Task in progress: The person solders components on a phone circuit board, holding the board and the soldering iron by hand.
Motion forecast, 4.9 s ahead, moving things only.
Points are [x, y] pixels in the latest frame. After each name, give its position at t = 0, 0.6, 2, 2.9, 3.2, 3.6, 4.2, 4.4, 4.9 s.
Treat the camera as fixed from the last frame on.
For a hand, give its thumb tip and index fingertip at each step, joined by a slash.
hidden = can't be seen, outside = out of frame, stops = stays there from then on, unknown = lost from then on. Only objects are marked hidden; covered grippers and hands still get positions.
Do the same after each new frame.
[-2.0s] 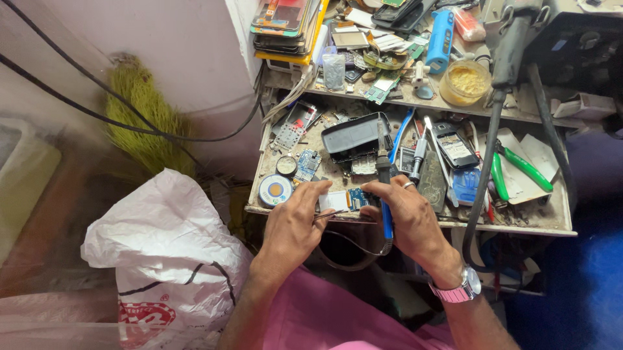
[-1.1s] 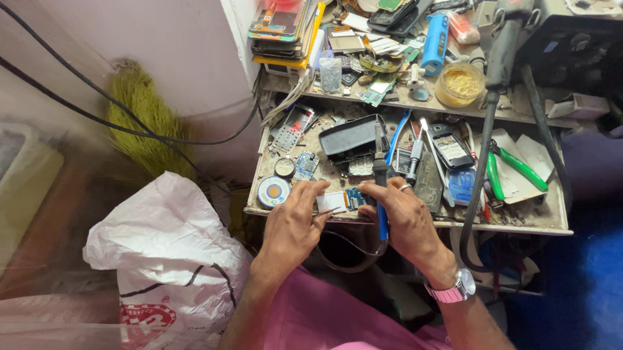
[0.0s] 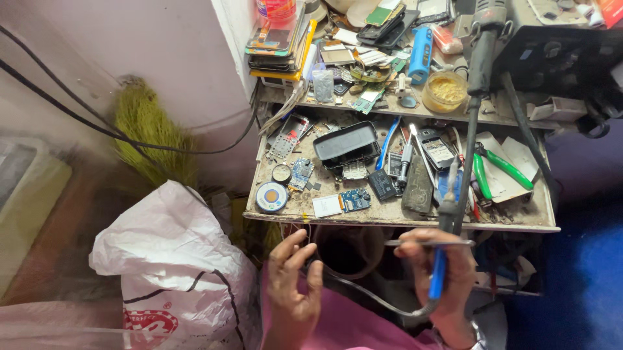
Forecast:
blue-handled soldering iron: [445, 228] [433, 182] [318, 160] [333, 159] [398, 202] [376, 233] [381, 234] [376, 232] [416, 255]
metal tweezers: [430, 243] [412, 188] [304, 164] [318, 161] [384, 208] [351, 224] [351, 224] [353, 229] [308, 221]
left hand: [320, 263]/[312, 245] [292, 224]/[285, 210] [292, 180]/[250, 153] [291, 181]/[253, 154] [291, 182]/[262, 160] [330, 224]/[330, 212] [336, 228]/[335, 216] [345, 236]/[346, 216] [326, 215]/[320, 208]
right hand: [406, 243]/[420, 231] [401, 193]/[411, 180] [297, 173]/[298, 166] [312, 172]/[316, 161] [370, 206]/[377, 199] [358, 245]/[354, 232] [365, 250]/[358, 236] [362, 245]/[353, 231] [412, 258]/[414, 228]

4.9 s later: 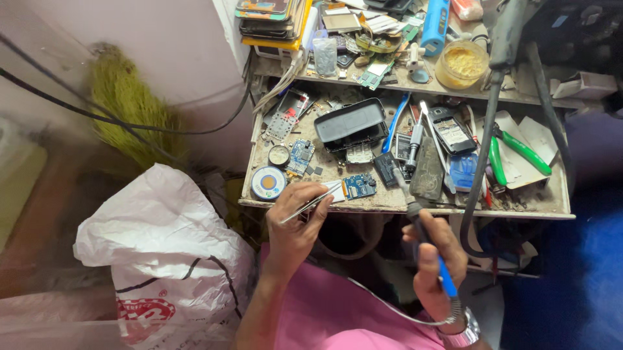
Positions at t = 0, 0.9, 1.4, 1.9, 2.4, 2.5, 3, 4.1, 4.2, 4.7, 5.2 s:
blue-handled soldering iron: [426, 241] [383, 246] stops
metal tweezers: [310, 204] [315, 202] [315, 193] [307, 180] [310, 171] [309, 169] [309, 161] stops
left hand: [330, 198]/[323, 191] [335, 195]/[329, 191] [331, 190]/[322, 182] [328, 181]/[318, 179] [329, 174]/[315, 166] [328, 173]/[315, 166] [326, 170]/[316, 164] stops
right hand: [422, 244]/[425, 212] [374, 236]/[380, 227] [371, 235]/[377, 224] stops

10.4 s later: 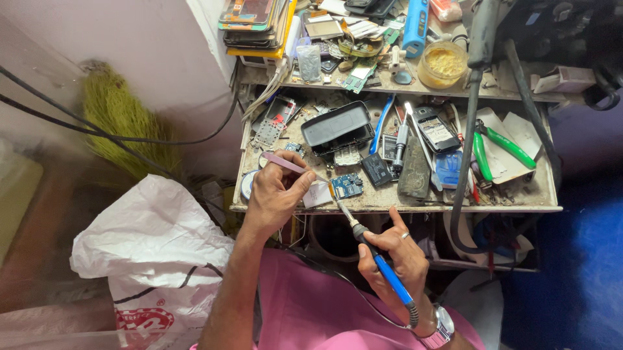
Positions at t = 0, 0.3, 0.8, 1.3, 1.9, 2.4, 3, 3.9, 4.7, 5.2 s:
blue-handled soldering iron: [375, 253] [385, 250] [403, 245] [407, 246] [401, 244] [394, 231] [383, 230] [381, 236] [385, 228] [383, 227]
metal tweezers: [293, 166] [287, 164] [310, 181] [308, 175] [304, 190] [300, 202] stops
small white-backed LCD screen: [317, 194] [317, 194] [317, 194] [319, 194] [298, 184] [299, 190] stops
left hand: [312, 175]/[303, 167] [309, 169]/[299, 163] [310, 186]/[306, 171] [313, 196]/[302, 182] [295, 198]/[291, 188] [292, 199]/[297, 173] [288, 206]/[298, 195] [288, 206]/[298, 195] [287, 203]/[299, 188] [287, 203]/[299, 188]
right hand: [364, 244]/[369, 235] [373, 242]/[380, 232] [389, 240]/[402, 225] [391, 240]/[405, 225] [386, 241]/[397, 226] [378, 231]/[381, 215] [369, 229]/[370, 217] [367, 235]/[367, 223] [371, 227]/[372, 214] [369, 228]/[370, 214]

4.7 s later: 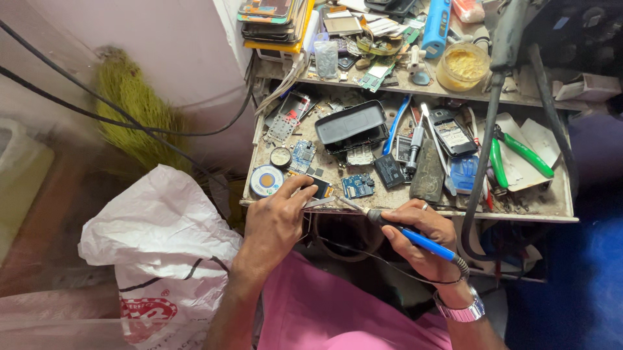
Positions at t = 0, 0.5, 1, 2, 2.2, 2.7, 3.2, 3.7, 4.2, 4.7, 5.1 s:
blue-handled soldering iron: [399, 229] [398, 229] [424, 230] [447, 245] [428, 238] [391, 211] [420, 221] [454, 214] [444, 214] [460, 228] [454, 232]
metal tweezers: [319, 202] [319, 202] [337, 198] [252, 143] [259, 161] [285, 206] [259, 209] [264, 208] [313, 170] [323, 170] [330, 169]
blue phone circuit board: [358, 186] [358, 186] [358, 186] [358, 186] [358, 186] [358, 186] [358, 186] [358, 186] [364, 179] [368, 176] [350, 165]
left hand: [302, 200]/[314, 185] [302, 201]/[314, 185] [329, 199]/[335, 180] [240, 115]/[274, 110] [247, 134]/[281, 124] [280, 180]/[312, 165] [247, 185]/[280, 173] [275, 183]/[296, 179] [351, 180]/[355, 172] [369, 184]/[357, 167] [341, 167]/[341, 144]
right hand: [385, 228]/[386, 215] [384, 229]/[385, 215] [414, 227]/[415, 212] [438, 246]/[437, 225] [407, 244]/[411, 218] [362, 208]/[381, 194] [411, 223]/[411, 213] [435, 213]/[449, 207] [415, 216]/[436, 208] [435, 230]/[452, 222] [428, 233]/[446, 226]

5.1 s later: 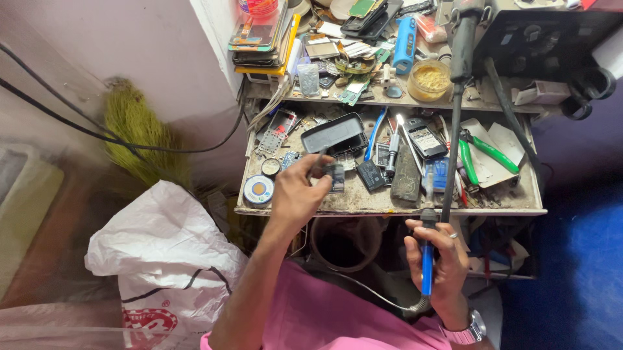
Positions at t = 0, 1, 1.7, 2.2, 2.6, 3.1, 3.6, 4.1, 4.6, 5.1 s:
blue-handled soldering iron: [428, 233] [392, 227] [387, 228] [384, 232] [383, 233] [391, 230] [387, 227] [385, 230] [384, 232] [395, 227]
metal tweezers: [314, 182] [274, 206] stops
blue phone circuit board: [333, 177] [308, 194] stops
left hand: [324, 179]/[324, 159] [303, 203]/[293, 188] [306, 205]/[296, 190] [305, 203]/[296, 188] stops
right hand: [406, 236]/[420, 228] [380, 230]/[382, 211] [375, 230]/[376, 214] [373, 234]/[373, 220] [373, 236]/[372, 222] [379, 232]/[379, 216] [375, 227]/[375, 211] [373, 232]/[373, 216] [373, 234]/[372, 219] [384, 228]/[382, 213]

